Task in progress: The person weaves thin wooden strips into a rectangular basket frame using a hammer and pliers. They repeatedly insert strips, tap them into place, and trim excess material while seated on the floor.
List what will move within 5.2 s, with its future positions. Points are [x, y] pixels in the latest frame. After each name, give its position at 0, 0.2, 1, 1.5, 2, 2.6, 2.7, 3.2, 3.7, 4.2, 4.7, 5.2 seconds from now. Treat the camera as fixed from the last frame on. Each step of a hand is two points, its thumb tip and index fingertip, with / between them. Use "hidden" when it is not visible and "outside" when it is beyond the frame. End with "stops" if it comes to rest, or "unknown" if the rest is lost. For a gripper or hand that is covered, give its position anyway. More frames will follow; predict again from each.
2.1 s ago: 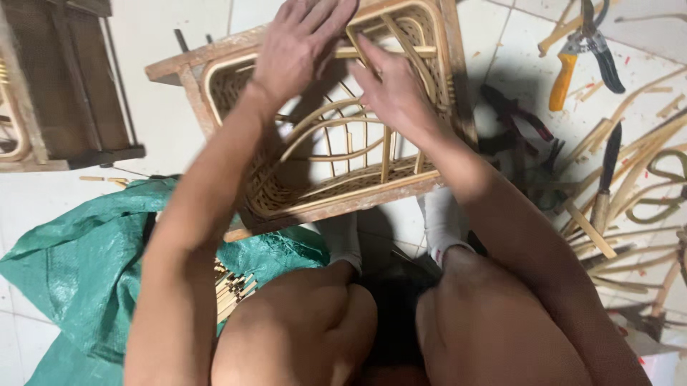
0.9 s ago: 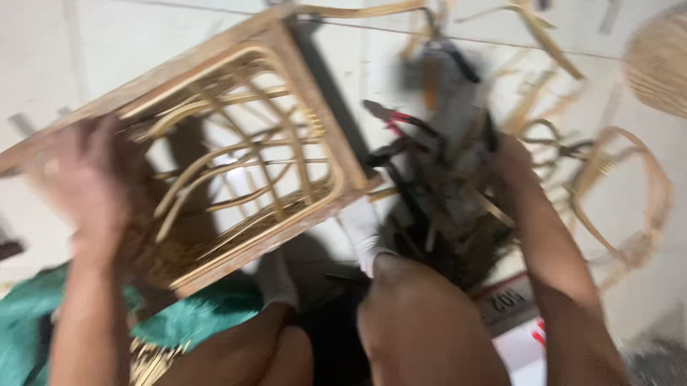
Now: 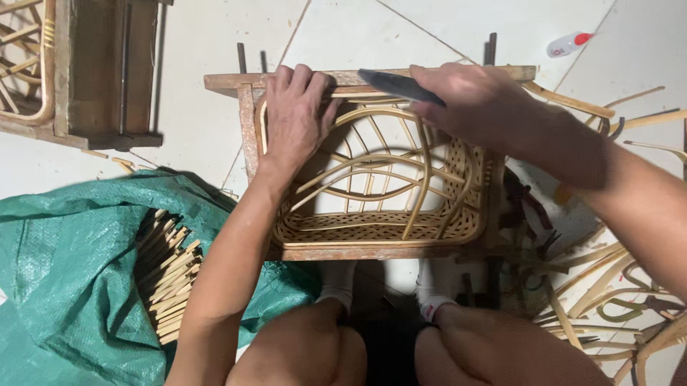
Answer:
woven basket in wooden frame: [370, 166] [374, 164] [372, 180] [382, 177] [362, 171] [396, 183] [410, 163] [359, 151] [364, 147] [380, 156] [370, 163] [380, 164]
dark-bladed knife: [440, 94] [443, 83] [381, 58] [382, 65] [629, 213] [593, 249] [589, 254] stops
curved bamboo strip: [569, 102] [569, 102] [569, 102] [569, 102] [569, 102] [569, 102] [575, 89] [501, 188] [415, 152] [404, 152] [388, 177] [394, 147]
left hand: [338, 102]/[326, 83] [338, 101]/[326, 82] [346, 129]/[320, 82] [349, 125]/[312, 91] [372, 118]/[333, 79] [395, 138]/[375, 96] [381, 170]/[374, 153] [358, 256]/[349, 231] [360, 256]/[357, 230] [367, 131]/[375, 95] [356, 99]/[386, 88] [328, 256]/[326, 218]
right hand: [405, 104]/[409, 83] [394, 92]/[401, 80] [357, 35]/[368, 36] [351, 64]/[371, 68] [613, 211]/[634, 192] [540, 117]/[569, 92] [543, 94]/[554, 81] [558, 102]/[569, 77] [415, 132]/[424, 96] [408, 139]/[404, 107] [389, 149]/[390, 102] [574, 102]/[588, 111]

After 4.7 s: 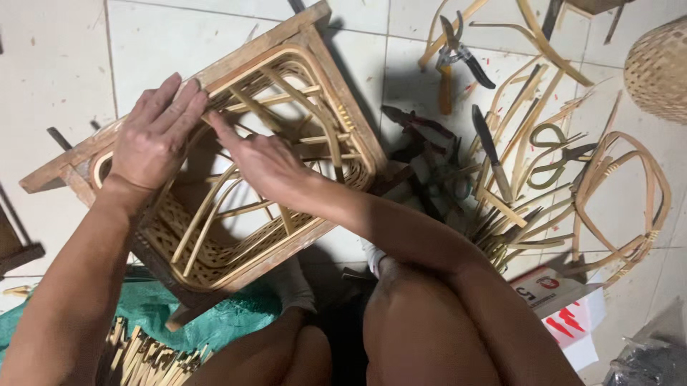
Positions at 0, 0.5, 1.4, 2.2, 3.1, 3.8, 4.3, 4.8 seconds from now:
woven basket in wooden frame: [236, 166] [229, 165] [229, 165] [224, 149] [224, 149] [212, 152] [197, 150] [188, 150]
red-handled pliers: [416, 129] [416, 129] [416, 129] [416, 129] [420, 112] [261, 189] [179, 252] [183, 255]
curved bamboo strip: [258, 172] [233, 130] stops
flat bamboo strip: hidden hidden [273, 192] [398, 192] hidden hidden hidden hidden
left hand: [188, 115]/[204, 90] [246, 272]/[223, 239] [156, 293]/[162, 290] [222, 283]/[231, 285] [211, 267]/[228, 274] [212, 261]/[226, 273] [212, 256]/[224, 268] [216, 250]/[230, 263]
right hand: [248, 145]/[220, 101] [410, 13]/[428, 15] [330, 232]/[332, 230] [419, 197]/[422, 187] [419, 122]/[443, 116] [304, 196]/[277, 176] [222, 239]/[213, 226] [228, 242]/[224, 225]

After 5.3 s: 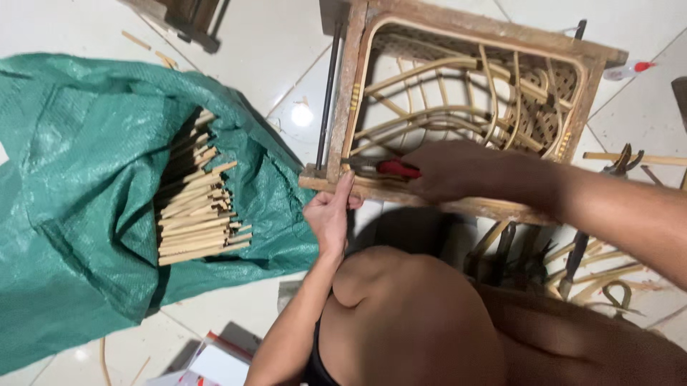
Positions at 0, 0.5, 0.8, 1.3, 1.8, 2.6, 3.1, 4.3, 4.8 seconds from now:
woven basket in wooden frame: [464, 107] [471, 107] [471, 130] [473, 139] [453, 125] [452, 122] [449, 131] [439, 120] [444, 112]
red-handled pliers: [389, 167] [388, 166] [463, 179] [559, 193] [593, 232] [547, 235] stops
hammer: hidden hidden hidden hidden hidden [498, 246] [529, 263] [538, 252] [563, 244]
left hand: [348, 176]/[347, 198] [355, 175]/[357, 193] [328, 205]/[314, 203] [368, 223]/[387, 199] [319, 180]/[310, 160] [363, 206]/[360, 178] [382, 218]/[419, 207] [368, 211]/[411, 205] [381, 212]/[419, 204]
right hand: [413, 192]/[417, 185] [411, 194]/[419, 183] [485, 194]/[467, 172] [551, 232]/[552, 209] [573, 248]/[587, 261] [484, 259]/[502, 255] [520, 268]/[515, 270] [533, 272]/[539, 253] [556, 261]/[559, 247]

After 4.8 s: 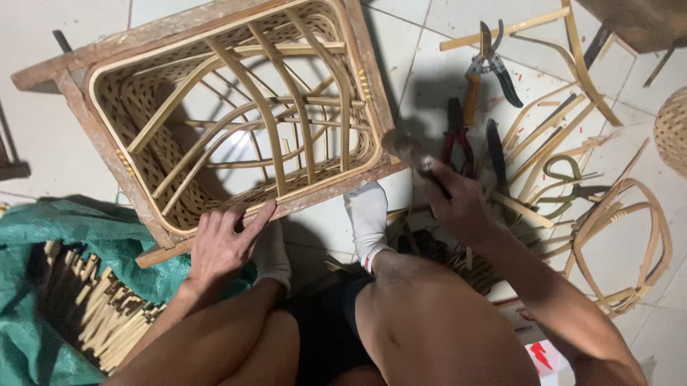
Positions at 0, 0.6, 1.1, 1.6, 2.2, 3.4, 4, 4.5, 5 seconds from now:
woven basket in wooden frame: [231, 116] [241, 137] [234, 132] [213, 119] [198, 87] [215, 87] [226, 91] [221, 98] [201, 72]
hammer: [421, 163] [298, 25] [161, 17] outside [364, 64] outside [412, 233] [321, 223] [168, 207]
left hand: [254, 230]/[270, 206] [204, 237]/[174, 213] [194, 242]/[215, 241] [145, 210]/[166, 223] [122, 134]/[82, 107] [62, 122]/[86, 116] [144, 22]/[111, 2] [73, 55]/outside [84, 107]/[72, 86]
right hand: [422, 184]/[422, 167] [306, 40]/[300, 24] [175, 32]/[174, 35] [162, 11]/[174, 1] [356, 79]/[366, 90] outside [412, 235]/[425, 226] [411, 219]/[420, 196] [197, 223]/[180, 199]

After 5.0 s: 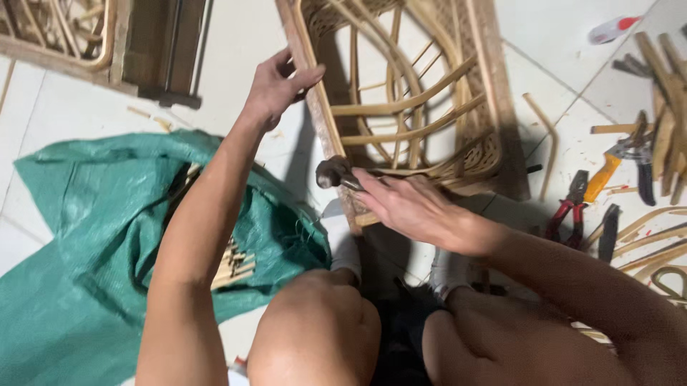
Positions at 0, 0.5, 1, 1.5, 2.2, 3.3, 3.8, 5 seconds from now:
woven basket in wooden frame: [403, 75] [422, 103] [380, 93] [330, 105] [424, 112] [403, 107] [416, 117] [395, 122]
hammer: [352, 180] [606, 247] [543, 270] [536, 203] stops
thin bent bamboo strip: [552, 134] [552, 134] [552, 134] [552, 134] [565, 145] [413, 93] [404, 117] [413, 89]
left hand: [319, 73]/[308, 51] [349, 35]/outside [334, 40]/[329, 11] [257, 97]/[237, 85] [349, 178]/[317, 152] [376, 210]/[367, 189] [365, 66]/[389, 34] [342, 225]/[336, 199]
right hand: [368, 203]/[358, 176] [554, 266]/[576, 241] [505, 276]/[517, 270] [557, 217]/[551, 218] [559, 131]/[563, 122] [400, 59]/[401, 26] [390, 79]/[390, 46] [660, 106]/[672, 98]

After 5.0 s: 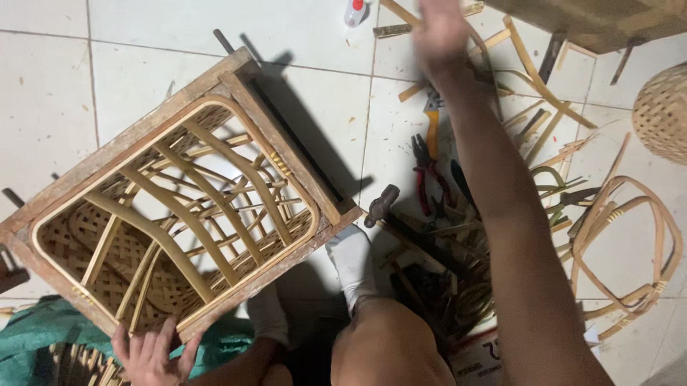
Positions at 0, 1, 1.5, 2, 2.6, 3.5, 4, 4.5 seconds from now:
woven basket in wooden frame: [177, 209] [170, 180] [141, 188] [176, 174] [137, 205] [166, 177] [159, 192] [153, 195]
hammer: [403, 227] [403, 227] [403, 227] [403, 227] [403, 227] [310, 241] [140, 71] [62, 82]
curved bamboo strip: [472, 38] [85, 242] [123, 222] [152, 216] [124, 233] stops
left hand: [198, 330]/[172, 316] [182, 319]/[155, 300] [47, 255]/outside [56, 209]/[55, 176] [137, 305]/[109, 288] [193, 303]/[211, 282] [202, 310]/[188, 289] [202, 302]/[170, 285]
right hand: [418, 23]/[423, 9] [23, 220]/[5, 190] [74, 212]/[59, 184] [99, 205]/[81, 178] [307, 163]/[300, 154] [335, 257]/[327, 241] [191, 107]/[177, 86] [108, 96]/[103, 80]

